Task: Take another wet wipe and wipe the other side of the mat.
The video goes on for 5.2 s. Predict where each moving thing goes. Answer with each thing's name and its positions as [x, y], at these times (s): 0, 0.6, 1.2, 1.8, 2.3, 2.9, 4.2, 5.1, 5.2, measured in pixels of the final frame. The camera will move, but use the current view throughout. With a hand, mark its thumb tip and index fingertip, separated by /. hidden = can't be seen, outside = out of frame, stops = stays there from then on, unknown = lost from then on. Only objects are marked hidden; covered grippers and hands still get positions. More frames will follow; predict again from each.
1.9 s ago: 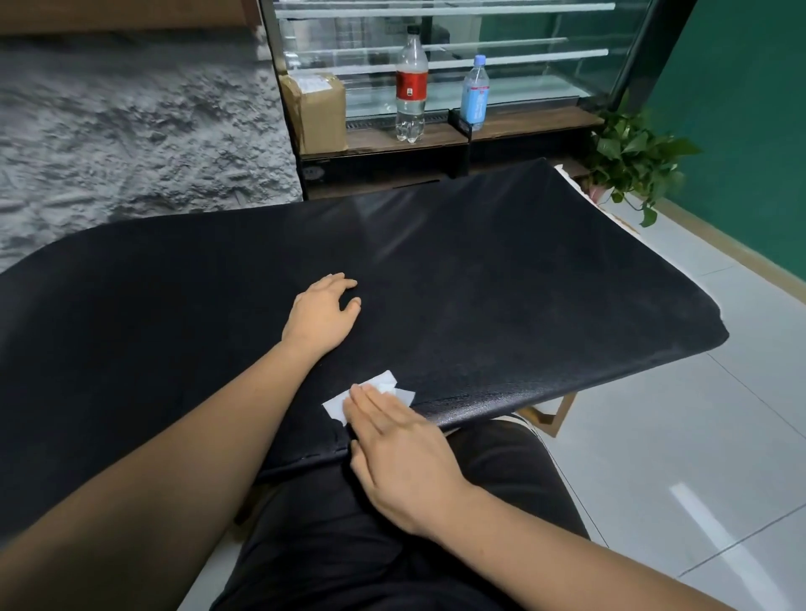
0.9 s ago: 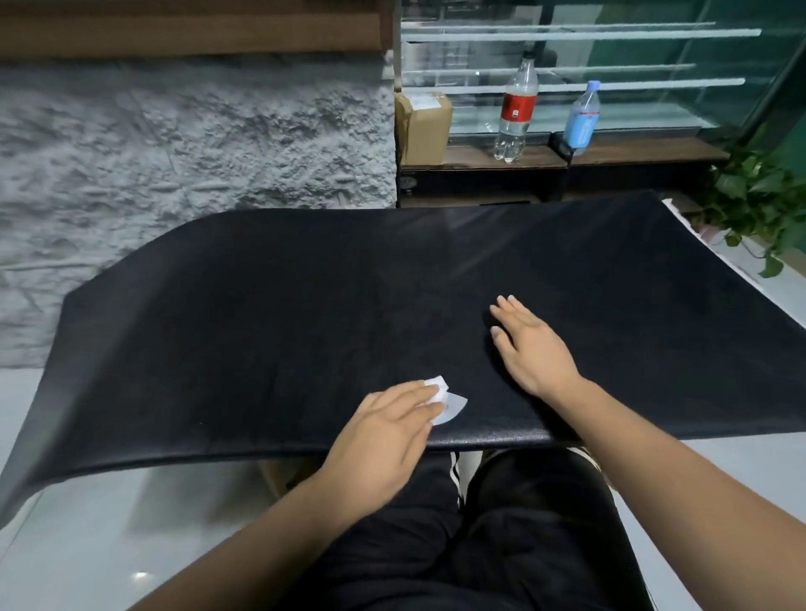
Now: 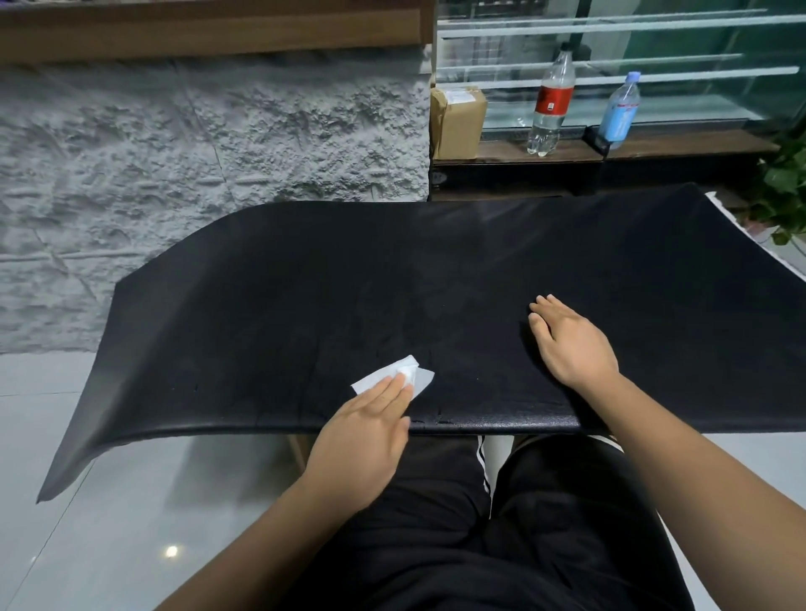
white wet wipe: [394, 378] [373, 387] [451, 411] [352, 399] [384, 371] [468, 373] [402, 330] [409, 323] [393, 319]
left hand: [405, 415]/[411, 377] [381, 434]/[393, 382] [442, 471]/[467, 415] [344, 450]/[368, 396] [391, 412]/[401, 368] [472, 409]/[485, 368] [420, 360]/[417, 330] [410, 347]/[424, 328] [393, 344]/[407, 326]

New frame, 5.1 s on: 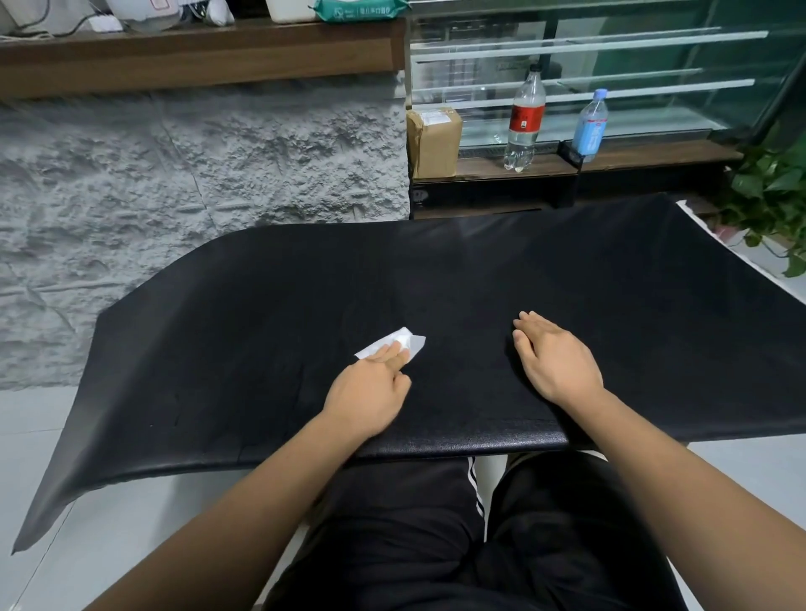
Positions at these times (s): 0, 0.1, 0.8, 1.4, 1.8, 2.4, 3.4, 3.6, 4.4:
white wet wipe: [393, 345] [377, 341] [373, 327] [444, 333] [388, 317] [376, 310] [397, 304] [365, 297] [434, 298]
left hand: [394, 370]/[408, 349] [378, 367]/[392, 347] [383, 352]/[391, 327] [449, 356]/[463, 327] [389, 341]/[402, 320] [388, 330]/[388, 310] [400, 322]/[410, 304] [367, 313]/[376, 299] [446, 316]/[449, 299]
right hand: [523, 332]/[517, 323] [523, 332]/[516, 322] [516, 308]/[517, 298] stops

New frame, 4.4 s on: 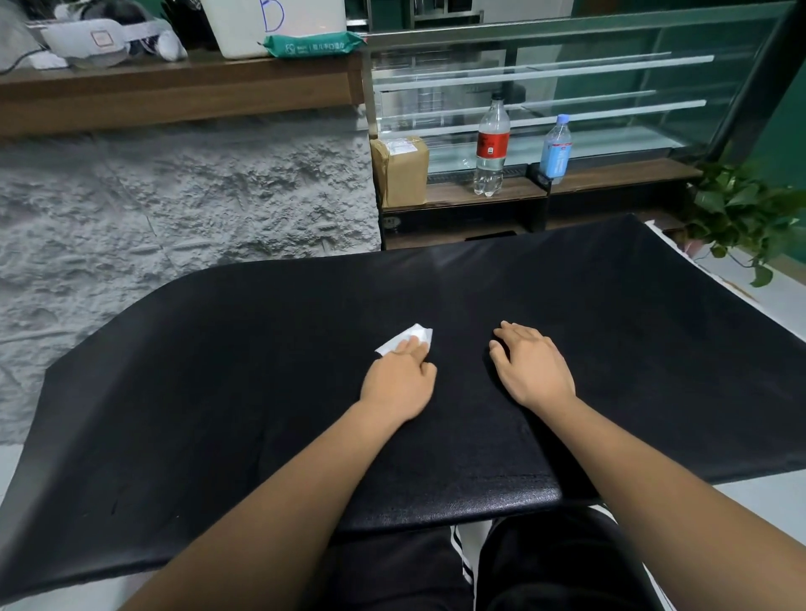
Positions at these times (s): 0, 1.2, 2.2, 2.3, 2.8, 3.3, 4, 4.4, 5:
white wet wipe: [407, 340] [312, 324] [396, 318] [382, 317] [317, 310] [322, 303] [408, 298] [378, 294] [330, 288]
left hand: [420, 361]/[423, 339] [322, 339]/[323, 333] [395, 336]/[407, 320] [382, 334]/[394, 319] [317, 327]/[326, 318] [333, 317]/[336, 304] [417, 316]/[425, 298] [380, 308]/[392, 295] [341, 302]/[342, 296]
right hand: [498, 342]/[498, 333] [497, 344]/[498, 335] [496, 343]/[498, 334] [497, 344]/[498, 334] [489, 323]/[498, 328] [455, 293]/[457, 278] stops

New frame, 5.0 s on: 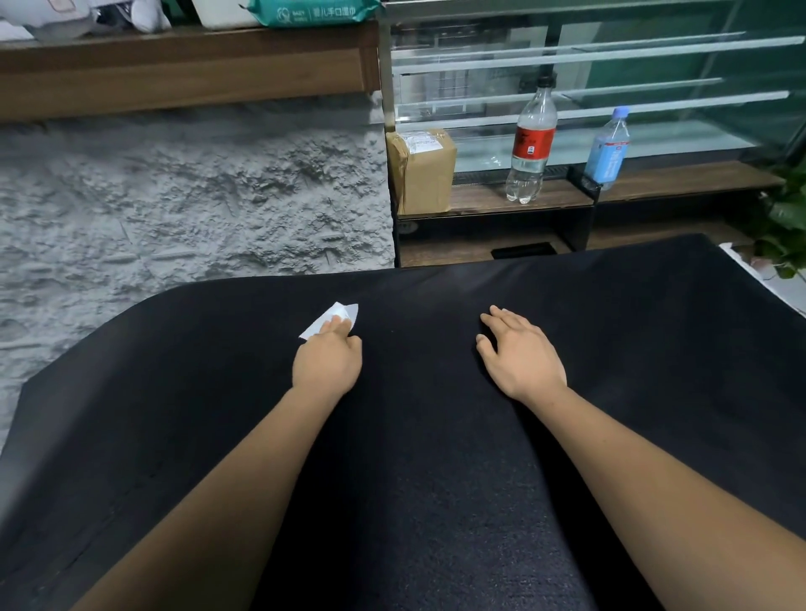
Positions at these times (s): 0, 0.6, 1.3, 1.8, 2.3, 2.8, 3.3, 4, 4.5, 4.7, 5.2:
white wet wipe: [331, 320] [395, 317] [378, 310] [327, 300] [394, 299] [400, 291] [340, 280] [391, 277] [418, 274] [405, 272] [351, 272]
left hand: [343, 338]/[345, 328] [411, 337]/[410, 316] [376, 328]/[389, 312] [340, 318]/[338, 308] [415, 316]/[409, 301] [400, 308]/[409, 293] [344, 294]/[347, 288] [411, 292]/[403, 284] [419, 289]/[426, 276] [404, 284]/[413, 274] [356, 284]/[358, 273]

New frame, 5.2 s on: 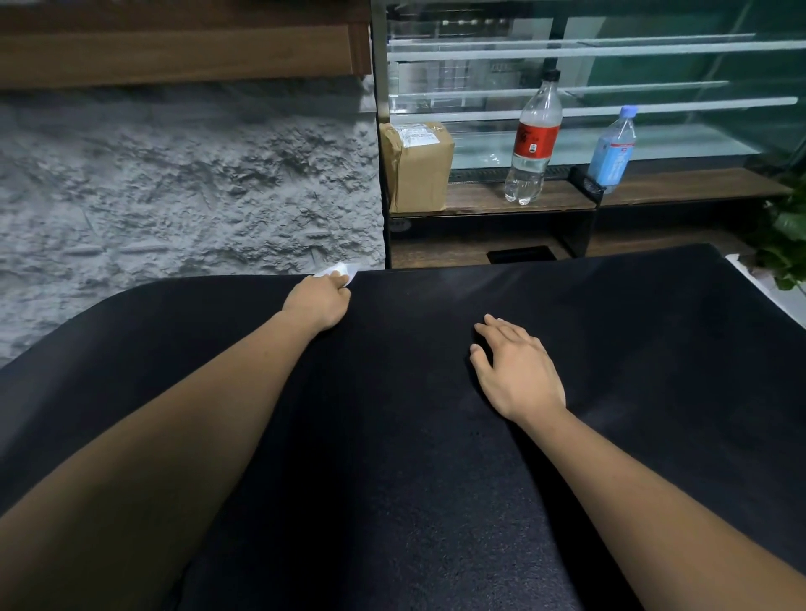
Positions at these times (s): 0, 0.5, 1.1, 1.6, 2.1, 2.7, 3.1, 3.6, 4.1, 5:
white wet wipe: [336, 273] [317, 285] [293, 329] [276, 376] [244, 438] [196, 548] outside outside outside outside
left hand: [341, 287]/[345, 274] [321, 304]/[328, 289] [298, 354]/[311, 333] [277, 406]/[292, 379] [248, 478]/[266, 439] [199, 610]/[230, 537] outside outside outside outside
right hand: [480, 344]/[482, 326] [480, 344]/[482, 326] [478, 346]/[481, 327] [474, 351]/[479, 340] [355, 401]/[359, 370] [324, 442]/[332, 406] stops

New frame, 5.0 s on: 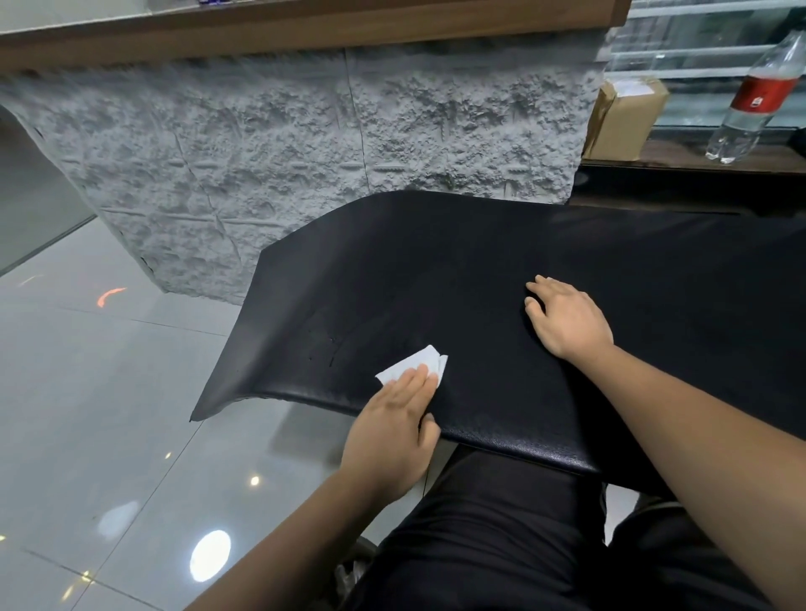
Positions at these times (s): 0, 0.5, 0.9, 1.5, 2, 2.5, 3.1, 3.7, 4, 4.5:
white wet wipe: [414, 368] [379, 358] [323, 345] [386, 336] [424, 331] [362, 311] [382, 303] [439, 304] [412, 294] [358, 278]
left hand: [425, 413]/[431, 370] [374, 394]/[390, 359] [322, 378]/[337, 342] [403, 370]/[407, 341] [421, 360]/[439, 333] [361, 333]/[374, 306] [399, 328]/[401, 316] [443, 328]/[455, 310] [412, 315]/[425, 299] [362, 296]/[368, 283]

